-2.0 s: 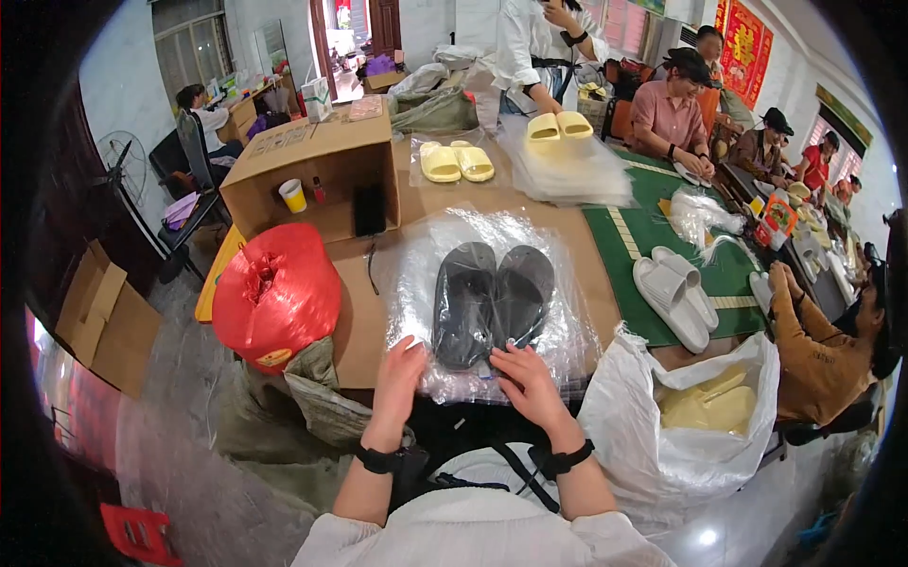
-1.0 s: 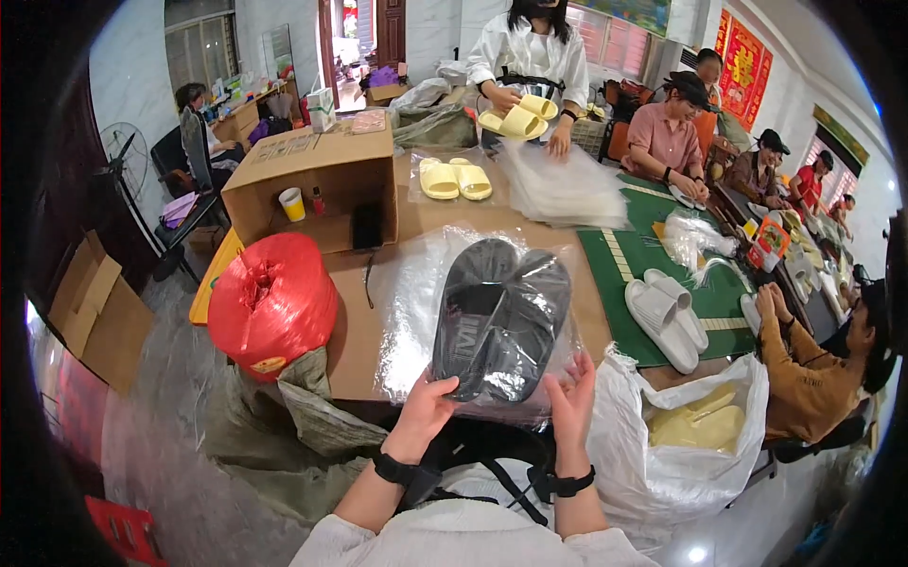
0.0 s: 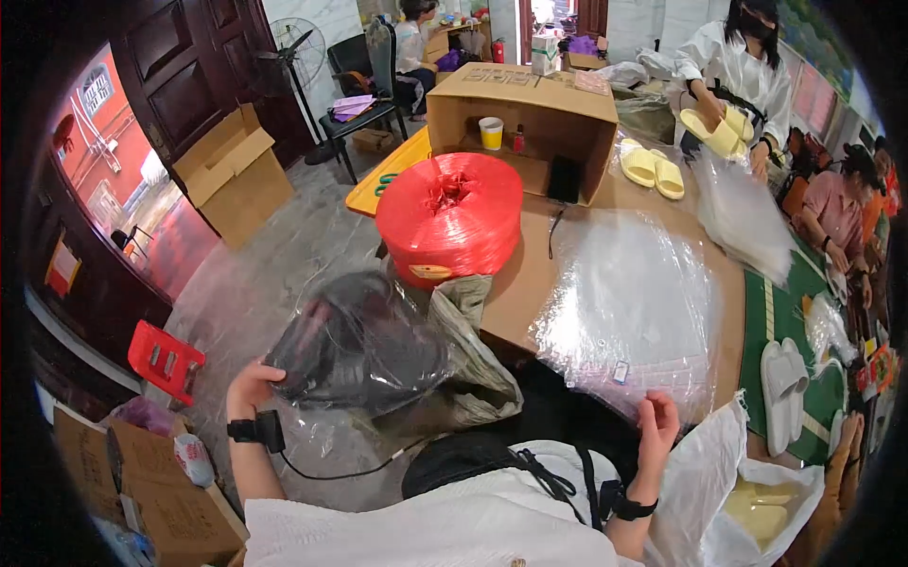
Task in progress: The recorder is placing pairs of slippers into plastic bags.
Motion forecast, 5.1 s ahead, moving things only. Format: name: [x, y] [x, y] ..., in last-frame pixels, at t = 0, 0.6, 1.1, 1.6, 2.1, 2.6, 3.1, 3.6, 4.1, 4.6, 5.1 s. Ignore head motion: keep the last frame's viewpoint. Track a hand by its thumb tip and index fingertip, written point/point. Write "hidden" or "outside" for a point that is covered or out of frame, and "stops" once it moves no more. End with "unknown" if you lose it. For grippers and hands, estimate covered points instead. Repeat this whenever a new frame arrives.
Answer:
black slippers in clear bag: [360, 347] [432, 358] [373, 343] hidden hidden hidden hidden hidden hidden hidden hidden
pair of light grey slippers: hidden hidden hidden hidden hidden hidden [802, 398] [802, 398] [800, 403] [812, 392] [740, 305]
olive green woven sack: [447, 369] [447, 369] [402, 347] [413, 337] [400, 354] [388, 341] [420, 350] [508, 365] stops
left hand: [284, 373]/[299, 355] [430, 339]/[428, 331] [360, 346]/[362, 357] [432, 370]/[437, 373] [415, 443]/[403, 443] [313, 332]/[315, 341] [394, 404]/[391, 392] [603, 382]/[614, 347] stops
right hand: [644, 403]/[648, 395] [633, 404]/[633, 401] [636, 407]/[636, 406] [636, 408]/[637, 407] [632, 403]/[632, 401] [632, 402]/[632, 400] [626, 403]/[628, 399] [633, 393]/[632, 389] [763, 419]/[786, 417] [778, 398]/[788, 395] [686, 336]/[700, 325]

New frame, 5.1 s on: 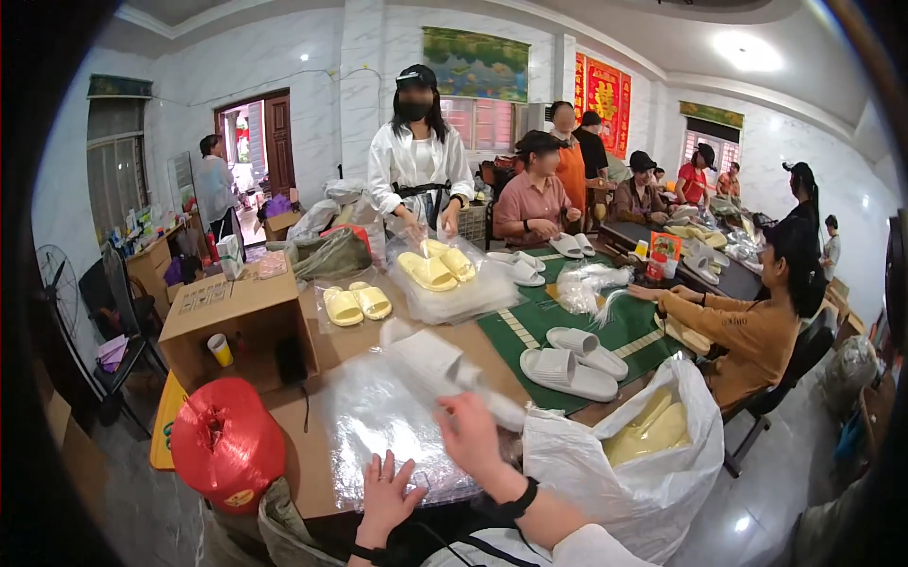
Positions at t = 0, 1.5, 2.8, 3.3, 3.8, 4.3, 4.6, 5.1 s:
pair of light grey slippers: [447, 374] [405, 434] [396, 445] [425, 453] [508, 413] [540, 452] [456, 495] [463, 481]
left hand: [426, 491]/[412, 464] [425, 493]/[412, 472] [423, 490]/[413, 466] [416, 499]/[410, 477] [412, 489]/[412, 476] [382, 463]/[383, 458] [388, 459]/[389, 445] [428, 485]/[440, 463]
right hand: [440, 418]/[443, 403] [404, 434]/[411, 426] [389, 443]/[400, 442] [423, 450]/[436, 448] [515, 418]/[507, 421] [546, 458]/[540, 448] [483, 502]/[489, 494] [471, 484]/[483, 482]

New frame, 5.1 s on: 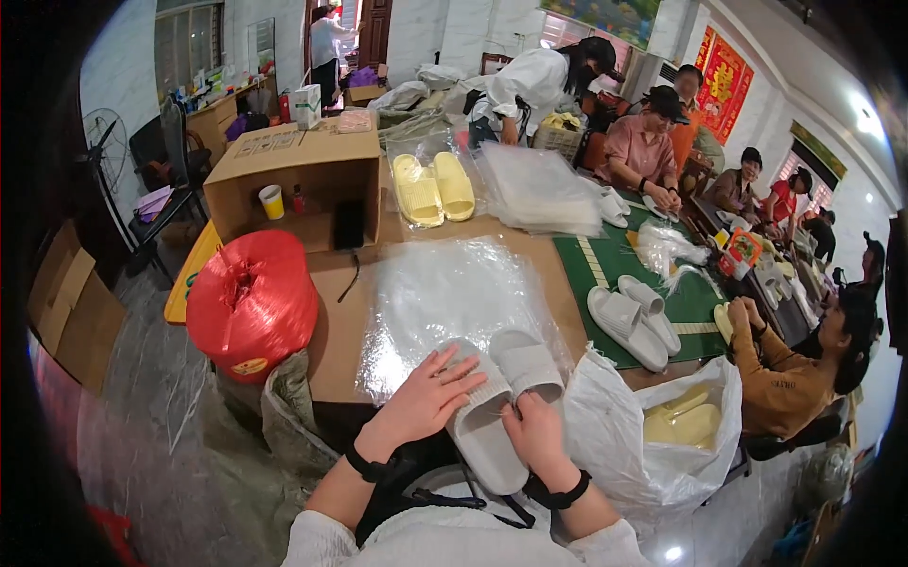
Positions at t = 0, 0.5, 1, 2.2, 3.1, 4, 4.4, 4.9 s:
pair of light grey slippers: [499, 404] [461, 326] [456, 317] [459, 321] stops
left hand: [463, 397]/[485, 377] [470, 403]/[498, 389] [410, 408]/[425, 391] [377, 373]/[382, 365] [440, 395]/[444, 364] [417, 367]/[386, 351] [428, 351]/[404, 347] [448, 347]/[448, 354]
right hand: [505, 409]/[516, 411] [478, 331]/[467, 333] [438, 376]/[448, 343] [556, 345]/[548, 346] [466, 390]/[481, 355] [492, 383]/[518, 354] [490, 383]/[516, 353] [506, 379]/[523, 352]

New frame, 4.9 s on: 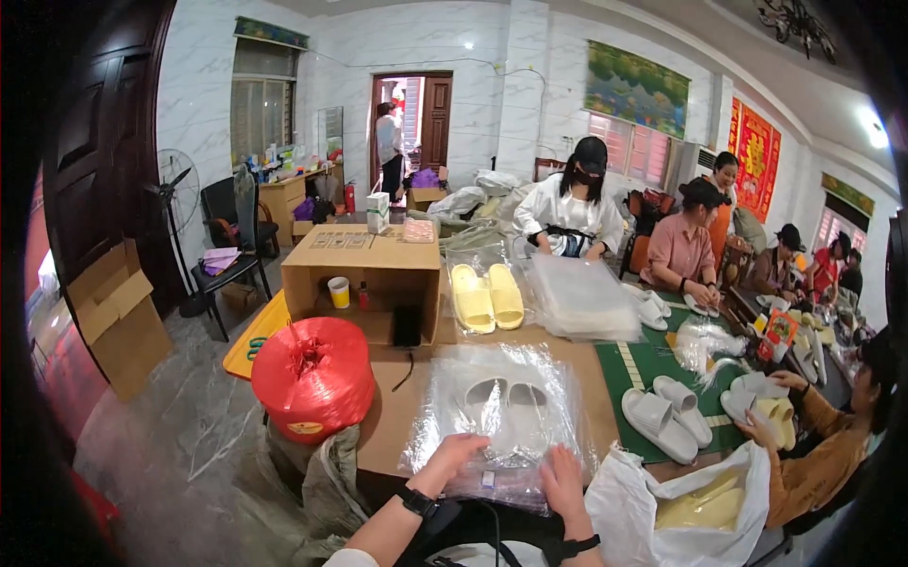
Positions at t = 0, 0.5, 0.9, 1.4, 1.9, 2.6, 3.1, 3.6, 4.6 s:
pair of light grey slippers: [504, 414] [534, 401] [507, 410] [239, 472] [333, 521] hidden hidden hidden hidden
pair of light grey slippers: [665, 418] [665, 418] [665, 418] [665, 418] [665, 418] [665, 418] [665, 418] [666, 424] [515, 423]
clear plastic bag: [504, 417] [533, 413] [510, 419] [242, 483] [334, 532] hidden hidden hidden hidden
left hand: [487, 439]/[487, 446] [497, 459]/[505, 448] [484, 481]/[488, 463] [208, 517]/[203, 494] [321, 536]/[317, 527] [311, 506]/[314, 516] [365, 471]/[362, 467] [450, 488]/[457, 472] outside
right hand: [538, 472]/[557, 449] [558, 461]/[562, 447] [523, 493]/[545, 459] [542, 466]/[547, 457] [537, 472]/[541, 465] [537, 471]/[539, 466] [524, 471]/[528, 464] [645, 427]/[668, 419] [523, 429]/[538, 410]

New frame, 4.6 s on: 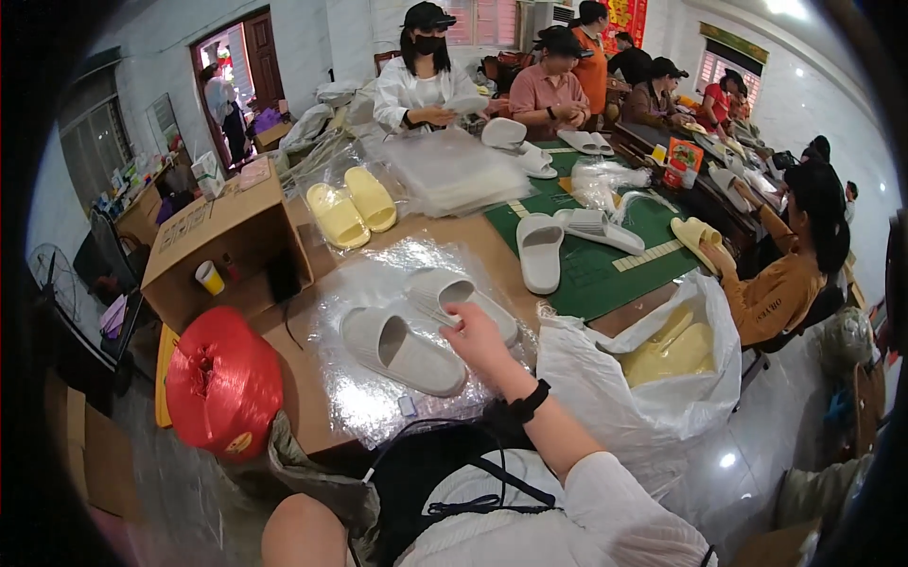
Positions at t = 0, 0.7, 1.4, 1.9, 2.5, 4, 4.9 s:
pair of light grey slippers: [430, 329] [401, 336] [421, 319] [450, 342] [560, 359] [490, 408] [465, 380]
clear plastic bag: [414, 337] [414, 337] [414, 337] [414, 337] [410, 333] [408, 322] [400, 325]
left hand: outside [403, 416]/[384, 388] [414, 409]/[402, 384] [444, 409]/[427, 375] [430, 401]/[426, 387] [409, 364]/[407, 358] [437, 370]/[443, 360]
right hand: [441, 332]/[448, 305] [414, 345]/[420, 311] [427, 314]/[441, 315] [448, 332]/[466, 330] [574, 368]/[562, 365] [509, 404]/[522, 401] [473, 365]/[491, 369]

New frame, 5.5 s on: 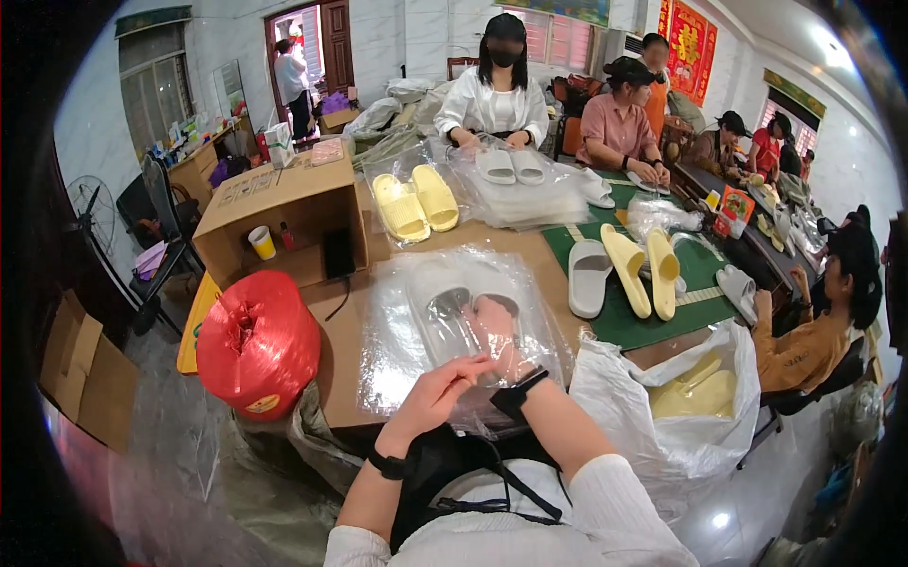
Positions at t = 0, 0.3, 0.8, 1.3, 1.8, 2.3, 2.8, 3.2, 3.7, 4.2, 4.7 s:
pair of light grey slippers: [468, 312] [460, 319] [463, 325] [463, 325] [463, 325] [463, 325] [463, 325] [463, 325] [464, 326] [476, 314] [499, 313]
clear plastic bag: [460, 326] [458, 331] [462, 338] [464, 337] [463, 328] [459, 325] [460, 326] [462, 327] [462, 328] [473, 317] [496, 318]
left hand: [468, 380]/[472, 382] [435, 398]/[431, 376] [404, 415]/[409, 390] [406, 417]/[419, 405] [408, 372]/[408, 388] [410, 372]/[405, 381] [450, 394]/[447, 362] [447, 390]/[440, 360] [442, 362]/[409, 356] [449, 351]/[440, 336] [462, 372]/[461, 340]
right hand: [467, 307]/[479, 314] [465, 354]/[474, 336] [572, 383]/[569, 362] [556, 379]/[549, 375] [553, 351]/[551, 355] [471, 390]/[468, 359] [472, 394]/[478, 359] [500, 375]/[516, 345] [498, 375]/[515, 346] [509, 369]/[530, 341] [517, 360]/[527, 340]

